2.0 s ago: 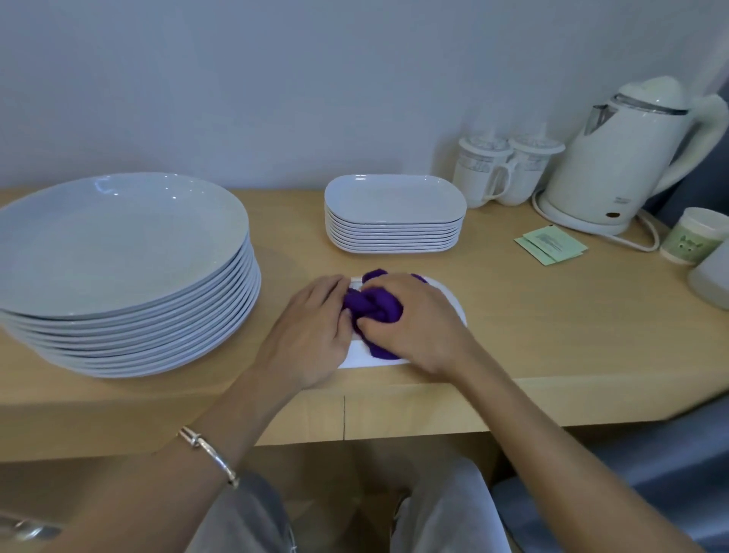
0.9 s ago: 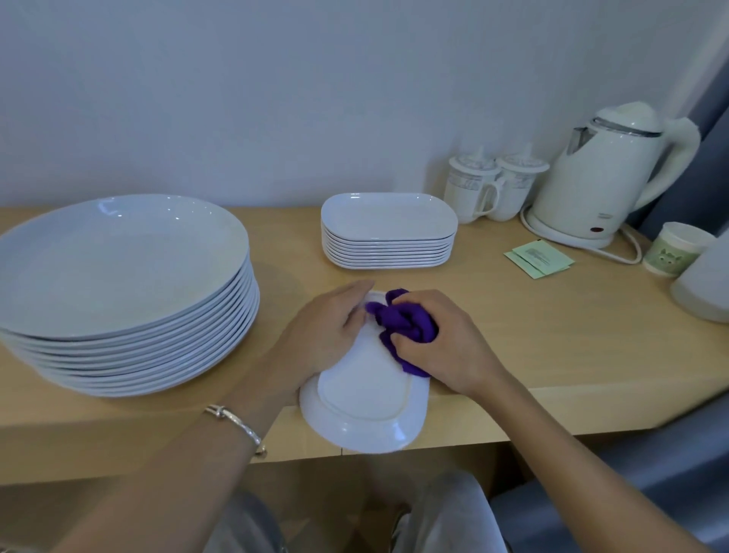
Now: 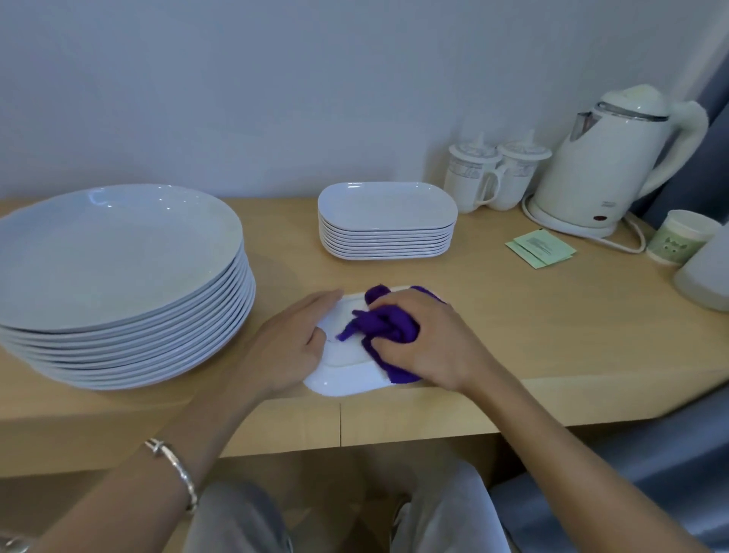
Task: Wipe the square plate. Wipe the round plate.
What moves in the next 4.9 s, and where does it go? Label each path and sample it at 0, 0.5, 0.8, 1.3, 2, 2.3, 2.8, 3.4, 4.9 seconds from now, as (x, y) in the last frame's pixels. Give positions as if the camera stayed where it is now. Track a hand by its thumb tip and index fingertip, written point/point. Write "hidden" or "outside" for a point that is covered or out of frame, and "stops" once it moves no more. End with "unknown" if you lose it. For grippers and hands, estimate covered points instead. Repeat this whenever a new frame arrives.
purple cloth: (387, 327) (447, 320) (406, 336) (467, 299) (421, 297) (419, 305) (410, 307) (409, 304) (292, 259)
white rounded rectangular plate: (367, 342) (380, 349) (373, 357) (405, 363) (415, 232) (401, 128) (396, 185) (370, 181) (370, 181)
white round plate: (112, 255) (112, 255) (112, 255) (112, 255) (112, 255) (112, 255) (112, 255) (112, 255) (266, 254)
stack of white round plates: (123, 314) (123, 314) (123, 314) (123, 314) (123, 314) (123, 314) (123, 314) (123, 314) (262, 320)
left hand: (318, 323)/(341, 286) (314, 321)/(340, 284) (333, 326)/(344, 290) (389, 407)/(378, 341) (332, 223)/(354, 240) (328, 167)/(336, 173) (340, 175)/(326, 190) (363, 175)/(343, 161) (176, 235)/(204, 251)
right hand: (371, 343)/(366, 316) (432, 335)/(431, 293) (389, 351)/(385, 313) (448, 288)/(464, 269) (405, 306)/(415, 270) (411, 308)/(413, 279) (403, 311)/(404, 280) (392, 313)/(401, 279) (275, 265)/(273, 240)

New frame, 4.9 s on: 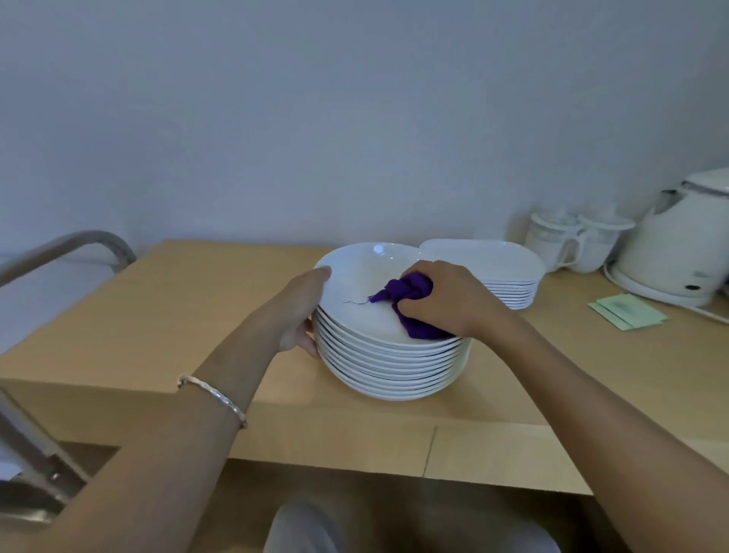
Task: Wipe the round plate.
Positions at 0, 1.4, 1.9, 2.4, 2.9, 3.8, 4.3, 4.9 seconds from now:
purple cloth: (410, 299) (416, 292) (424, 279) (486, 285) (523, 324) (552, 282) (494, 321) (505, 372)
white round plate: (385, 293) (483, 304) (483, 308) (475, 305) (472, 303) (469, 277) (494, 248) (470, 242)
stack of white round plates: (390, 342) (492, 340) stops
left hand: (325, 274)/(335, 287) (396, 258)/(420, 264) (399, 256)/(426, 264) (399, 267)/(424, 259) (403, 264)/(419, 259) (417, 209)/(441, 184) (438, 176)/(485, 146) (426, 174)/(446, 146)
right hand: (398, 301)/(395, 283) (409, 293)/(417, 298) (415, 276)/(415, 281) (484, 284)/(485, 270) (519, 340)/(481, 317) (538, 283)/(521, 250) (480, 332)/(459, 297) (507, 387)/(461, 331)

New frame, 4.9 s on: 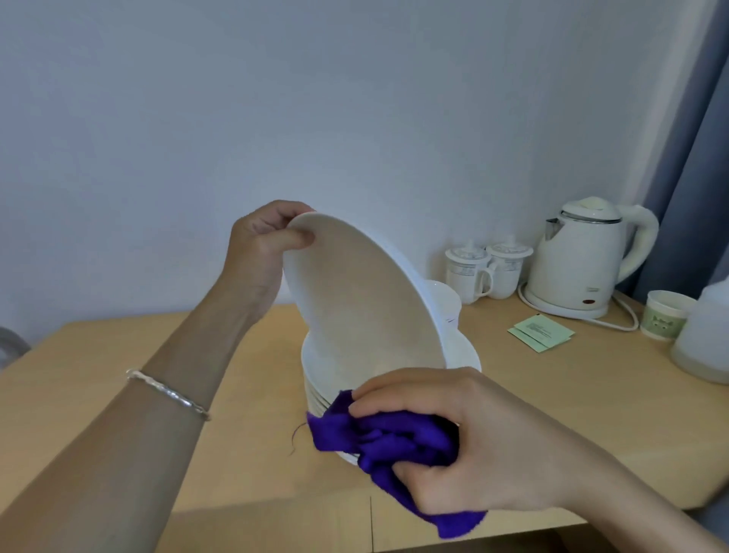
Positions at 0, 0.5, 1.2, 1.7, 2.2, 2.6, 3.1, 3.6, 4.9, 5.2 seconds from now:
purple cloth: (393, 450) (365, 479) (441, 329) (369, 312) (316, 301) (301, 246) (390, 290) (307, 348) (335, 301) (366, 304)
white round plate: (367, 302) (330, 315) (319, 321) (319, 327) (316, 328) (321, 323) (325, 324) (322, 310) (328, 331) (330, 330)
left hand: (312, 243)/(321, 218) (259, 233)/(286, 242) (278, 264)/(268, 240) (287, 261)/(294, 272) (289, 262)/(296, 271) (286, 255)/(300, 258) (285, 266)/(283, 260) (235, 230)/(284, 250) (276, 266)/(285, 254) (287, 266)/(288, 249)
right hand: (399, 466)/(344, 413) (368, 499)/(306, 451) (428, 341)/(401, 303) (361, 306)/(349, 292) (302, 296)/(304, 279) (281, 239)/(285, 221) (375, 278)/(379, 277) (300, 390)/(293, 296) (315, 305)/(318, 283) (356, 307)/(360, 291)

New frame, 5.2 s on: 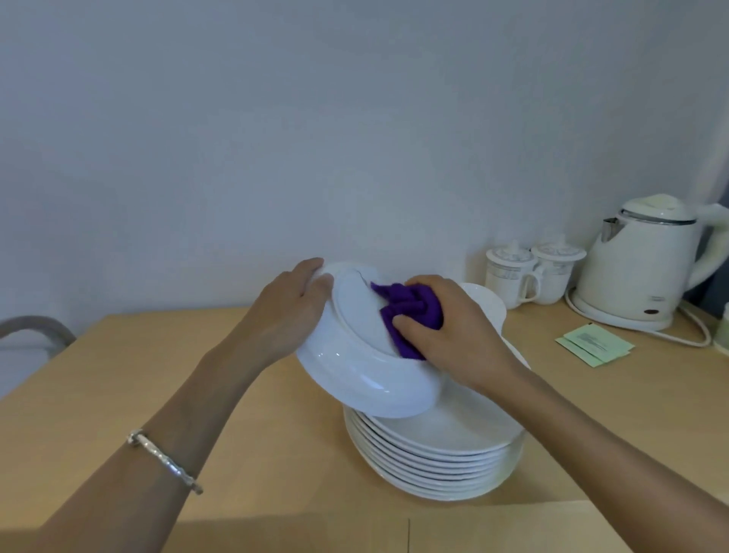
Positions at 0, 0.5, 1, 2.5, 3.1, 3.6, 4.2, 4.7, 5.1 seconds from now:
purple cloth: (410, 312) (366, 301) (381, 309) (400, 368) (401, 370) (408, 364) (482, 308) (454, 372) (396, 369)
white round plate: (370, 339) (371, 342) (369, 342) (265, 315) (272, 360) (274, 371) stops
white round plate: (458, 410) (458, 410) (458, 410) (458, 410) (458, 410) (458, 410) (454, 393) (454, 403) (452, 399)
left hand: (326, 269)/(326, 250) (367, 348)/(340, 263) (364, 339)/(329, 258) (289, 325)/(297, 272) (295, 395)/(327, 360) (351, 351)/(360, 327) (484, 441)/(463, 419) (467, 446)/(442, 376) (458, 436)/(379, 305)
right hand: (399, 315)/(403, 298) (349, 303)/(351, 273) (363, 311)/(364, 286) (391, 374)/(393, 358) (390, 373)/(390, 353) (401, 368)/(400, 351) (466, 307)/(463, 281) (438, 379)/(435, 347) (373, 374)/(370, 361)

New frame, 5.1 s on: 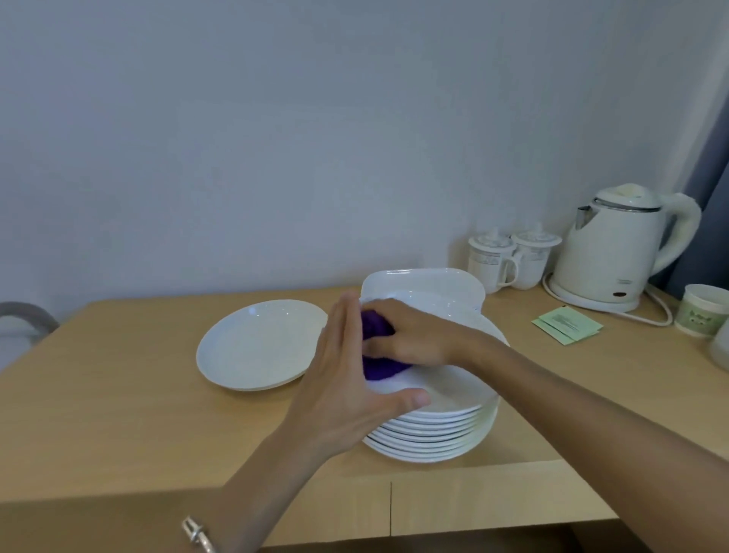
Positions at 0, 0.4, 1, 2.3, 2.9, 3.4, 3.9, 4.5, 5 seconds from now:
purple cloth: (379, 344) (368, 351) (370, 361) (371, 360) (382, 371) (445, 348) (504, 275) (432, 289) (402, 310)
white round plate: (424, 353) (425, 354) (426, 351) (425, 351) (425, 349) (417, 351) (420, 334) (384, 319) (388, 339)
left hand: (434, 399)/(362, 282) (426, 413)/(380, 302) (429, 412)/(349, 284) (423, 401)/(333, 290) (426, 400)/(341, 290) (440, 435)/(394, 356) (465, 345)/(433, 381) (306, 275)/(343, 278) (385, 348)/(360, 299)
right hand: (357, 349)/(355, 338) (347, 364)/(334, 334) (355, 380)/(341, 355) (371, 384)/(340, 359) (387, 394)/(367, 383) (435, 358)/(419, 328) (492, 288)/(470, 249) (425, 301)/(422, 272) (395, 314)/(395, 294)

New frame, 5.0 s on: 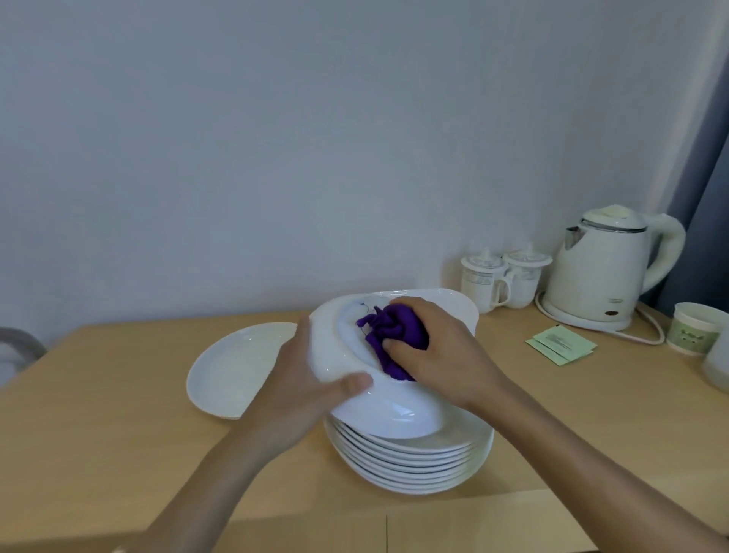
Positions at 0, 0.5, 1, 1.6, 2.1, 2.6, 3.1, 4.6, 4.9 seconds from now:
purple cloth: (394, 335) (376, 332) (320, 310) (455, 317) (366, 372) (366, 278) (395, 342) (356, 321) (365, 272)
white round plate: (380, 364) (386, 366) (386, 377) (386, 359) (377, 356) (386, 363) (382, 362) (394, 369) (397, 361)
left hand: (377, 376)/(352, 324) (388, 416)/(349, 335) (391, 422)/(344, 316) (393, 422)/(337, 307) (375, 431)/(295, 293) (395, 411)/(334, 307) (390, 425)/(352, 332) (392, 415)/(334, 305) (393, 414)/(328, 305)
right hand: (387, 339)/(386, 319) (367, 337)/(362, 320) (308, 308)/(310, 296) (441, 313)/(445, 296) (354, 416)/(350, 326) (361, 278)/(365, 246) (385, 365)/(380, 311) (340, 326)/(338, 303) (348, 273)/(357, 267)

